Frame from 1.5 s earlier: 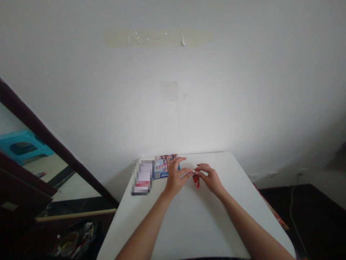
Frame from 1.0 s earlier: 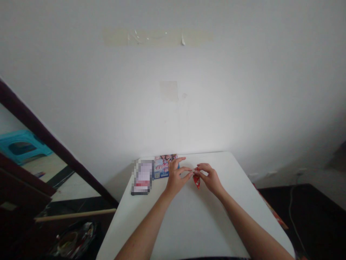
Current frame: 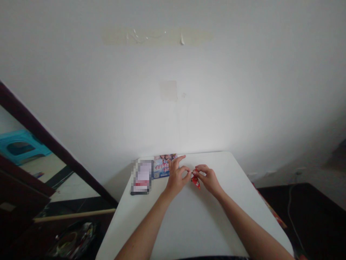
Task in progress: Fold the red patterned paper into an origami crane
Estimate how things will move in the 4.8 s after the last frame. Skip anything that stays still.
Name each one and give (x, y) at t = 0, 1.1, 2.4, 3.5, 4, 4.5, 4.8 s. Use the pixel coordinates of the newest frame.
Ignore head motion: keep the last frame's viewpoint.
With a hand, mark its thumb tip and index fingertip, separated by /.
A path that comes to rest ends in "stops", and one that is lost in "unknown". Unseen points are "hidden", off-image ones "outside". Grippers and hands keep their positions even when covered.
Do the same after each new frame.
red patterned origami crane: (196, 181) (194, 182) (197, 180) (198, 181) (192, 170) (192, 167) (196, 169)
left hand: (189, 172)/(190, 173) (189, 172)/(190, 174) (190, 172)/(191, 172) (191, 173)/(191, 174) (185, 167)/(185, 170) (186, 167)/(186, 167) (184, 169)/(184, 166)

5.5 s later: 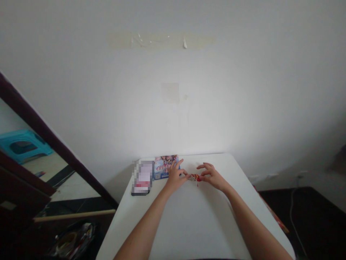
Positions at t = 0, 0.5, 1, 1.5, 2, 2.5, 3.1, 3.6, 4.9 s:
right hand: (198, 178)/(199, 180) (196, 177)/(198, 180) (196, 175)/(197, 178) (198, 175)/(199, 179) (199, 173)/(200, 176) (200, 172)/(201, 176) (200, 174)/(202, 177) (200, 172)/(202, 176) (202, 171)/(202, 174)

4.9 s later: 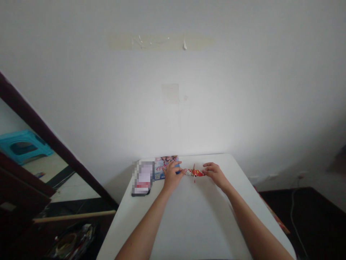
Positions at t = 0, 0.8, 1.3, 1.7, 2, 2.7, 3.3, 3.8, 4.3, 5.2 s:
red patterned origami crane: (195, 173) (195, 174) (196, 174) (209, 164) (221, 161) stops
left hand: (185, 170)/(184, 173) (187, 178)/(187, 172) (188, 176)/(187, 171) (193, 181)/(193, 171) (194, 183)/(195, 175) (194, 183)/(195, 175) (193, 182)/(195, 176) (184, 174)/(181, 166) (178, 173)/(176, 168) (177, 169)/(176, 167)
right hand: (203, 171)/(202, 174) (200, 175)/(200, 171) (200, 177)/(199, 174) (212, 167)/(211, 166) (223, 164)/(221, 163) (223, 163)/(222, 163) (202, 173)/(196, 167) (200, 176)/(196, 168) stops

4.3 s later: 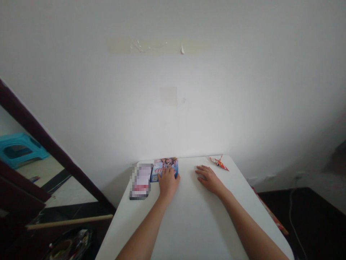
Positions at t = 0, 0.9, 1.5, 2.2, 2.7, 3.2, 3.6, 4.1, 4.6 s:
blue and red printed paper sheet: (165, 168) (166, 170) (182, 175) (192, 175) (192, 177) stops
left hand: (177, 175)/(175, 170) (176, 172)/(175, 169) (191, 178)/(190, 173) (178, 172)/(174, 167) (175, 170)/(173, 164) (188, 180)/(191, 172) (191, 178)/(191, 171) (191, 179)/(190, 169) (190, 178)/(189, 169)
right hand: (199, 178)/(195, 172) (199, 178)/(195, 172) (200, 175)/(196, 169) (199, 179)/(200, 174) (201, 181)/(198, 175) (200, 180)/(196, 173) (199, 177)/(194, 170) (196, 178)/(196, 168) (199, 175)/(199, 166)

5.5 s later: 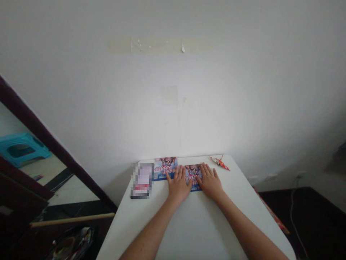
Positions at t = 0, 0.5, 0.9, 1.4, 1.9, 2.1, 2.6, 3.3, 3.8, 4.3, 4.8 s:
left hand: (191, 179)/(186, 167) (190, 178)/(188, 169) (192, 191)/(192, 177) (191, 186)/(191, 178) (192, 186)/(191, 176) (190, 180)/(189, 172) (187, 177)/(190, 168) (189, 178)/(190, 174) (189, 177)/(190, 172) stops
right hand: (197, 177)/(200, 166) (199, 177)/(198, 167) (200, 180)/(197, 174) (203, 192)/(198, 177) (203, 179)/(201, 179) (204, 177)/(201, 177) (203, 173)/(201, 166) (201, 177)/(199, 175) (201, 177)/(199, 174) (202, 175)/(199, 171) (201, 175)/(199, 171)

